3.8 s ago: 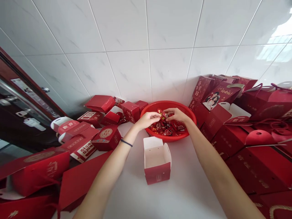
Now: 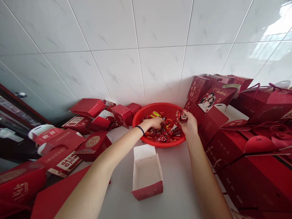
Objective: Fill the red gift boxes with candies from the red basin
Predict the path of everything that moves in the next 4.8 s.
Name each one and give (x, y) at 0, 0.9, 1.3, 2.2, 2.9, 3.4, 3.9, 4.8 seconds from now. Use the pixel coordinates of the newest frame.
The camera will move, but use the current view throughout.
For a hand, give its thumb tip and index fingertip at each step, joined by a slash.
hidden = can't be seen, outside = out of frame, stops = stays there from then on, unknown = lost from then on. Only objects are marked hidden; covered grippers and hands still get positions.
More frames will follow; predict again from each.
left hand: (158, 128)/(165, 127) (168, 134)/(168, 137) (166, 125)/(165, 130) (166, 138)/(166, 135) (157, 122)/(161, 123) (160, 126)/(163, 127) (160, 119)/(165, 116) (166, 125)/(166, 124)

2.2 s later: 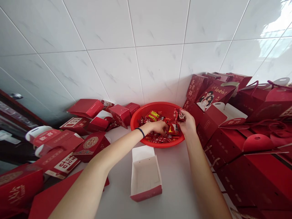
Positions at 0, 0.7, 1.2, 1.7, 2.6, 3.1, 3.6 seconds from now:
left hand: (164, 137)/(164, 135) (155, 122)/(160, 123) (158, 125)/(162, 126) (159, 119)/(163, 116) (165, 125)/(165, 124) (149, 144)/(153, 144) (157, 128)/(162, 128)

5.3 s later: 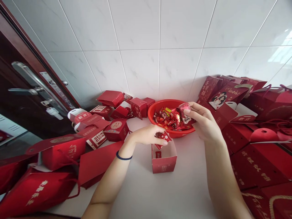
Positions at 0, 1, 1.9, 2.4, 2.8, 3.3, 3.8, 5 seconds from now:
red gift box with white lining: (164, 157) (162, 158) (163, 157) (165, 161) (162, 163) (163, 163) (170, 152) outside
handful of red wrapped candies: (184, 113) (161, 151) (157, 154) hidden hidden hidden hidden hidden
right hand: (183, 110)/(182, 110) (161, 144)/(155, 140) (174, 159)/(172, 143) (172, 152)/(174, 136) (170, 156)/(167, 148) (173, 154)/(169, 151) (167, 156)/(170, 139) outside

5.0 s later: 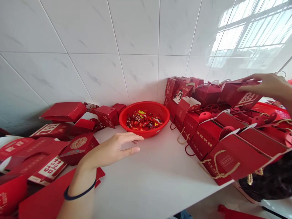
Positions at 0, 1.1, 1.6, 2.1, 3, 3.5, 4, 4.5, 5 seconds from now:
red gift box with gold emblem and cord: (80, 148) (80, 148) (80, 148) (84, 149) (143, 156) (146, 153) (144, 155) (144, 155) (145, 152)
left hand: (140, 148)/(144, 139) (140, 148)/(142, 139) (95, 132)/(94, 126) (95, 141)/(82, 130) (133, 164)/(149, 144) (144, 154)/(150, 146) (131, 156)/(141, 138) (130, 164)/(136, 146) (135, 149)/(137, 138)

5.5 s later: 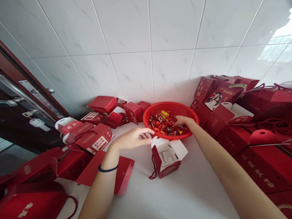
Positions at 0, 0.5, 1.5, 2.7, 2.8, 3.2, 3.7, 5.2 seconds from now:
handful of red wrapped candies: hidden hidden (167, 124) (178, 112) (178, 113) (191, 111) (191, 111) (187, 112)
left hand: (153, 141)/(155, 136) (159, 125)/(160, 124) (161, 126)/(162, 125) (174, 112)/(173, 114) (176, 114)/(174, 116) (172, 124)/(175, 121) (167, 129)/(165, 125) (173, 133)/(176, 128)
right hand: (174, 127)/(173, 123) (167, 128)/(168, 127) (168, 127)/(166, 124) (176, 112)/(178, 111) (175, 111)/(177, 110) (188, 104)/(190, 107) (188, 105)/(190, 107) (183, 106)/(185, 108)

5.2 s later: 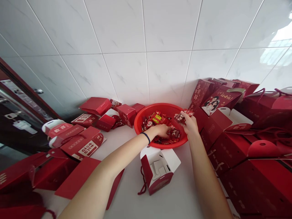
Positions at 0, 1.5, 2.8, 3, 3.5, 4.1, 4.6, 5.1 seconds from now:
red gift box with gold emblem and cord: (158, 171) (158, 171) (154, 174) (154, 174) (154, 175) (155, 177) stops
handful of red wrapped candies: (183, 117) (180, 118) (160, 144) (161, 140) (151, 175) (151, 175) hidden hidden
left hand: (168, 139)/(172, 132) (159, 139)/(158, 138) (142, 171)/(149, 153) (139, 173)/(147, 153) (139, 174)/(149, 156) (141, 190)/(149, 163) (151, 172)/(161, 155) (151, 169)/(153, 165)
right hand: (179, 110)/(181, 112) (173, 115)/(176, 116) (151, 156)/(156, 150) (149, 141)/(157, 143) (154, 161)/(147, 157) (164, 171)/(163, 161) (156, 195)/(160, 188) (162, 176)/(163, 172)

